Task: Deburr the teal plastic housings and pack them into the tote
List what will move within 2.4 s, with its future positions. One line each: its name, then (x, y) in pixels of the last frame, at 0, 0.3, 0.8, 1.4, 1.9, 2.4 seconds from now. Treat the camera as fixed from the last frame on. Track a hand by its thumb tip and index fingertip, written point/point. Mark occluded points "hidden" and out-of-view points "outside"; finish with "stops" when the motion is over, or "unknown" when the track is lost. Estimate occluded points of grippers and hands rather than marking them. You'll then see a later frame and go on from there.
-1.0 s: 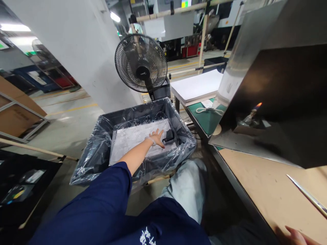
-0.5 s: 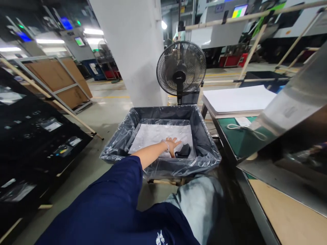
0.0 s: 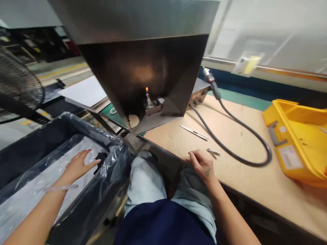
small metal clippers: (213, 152) (213, 152) (221, 164) (210, 164) (207, 160) (208, 160)
left hand: (101, 157)/(94, 149) (133, 147)/(134, 140) (151, 169)/(157, 164) (152, 169)/(158, 163) (152, 168)/(158, 163) (150, 168)/(155, 162)
right hand: (194, 153)/(192, 159) (220, 156)/(220, 155) (226, 164)/(224, 163) (216, 165)/(215, 166) stops

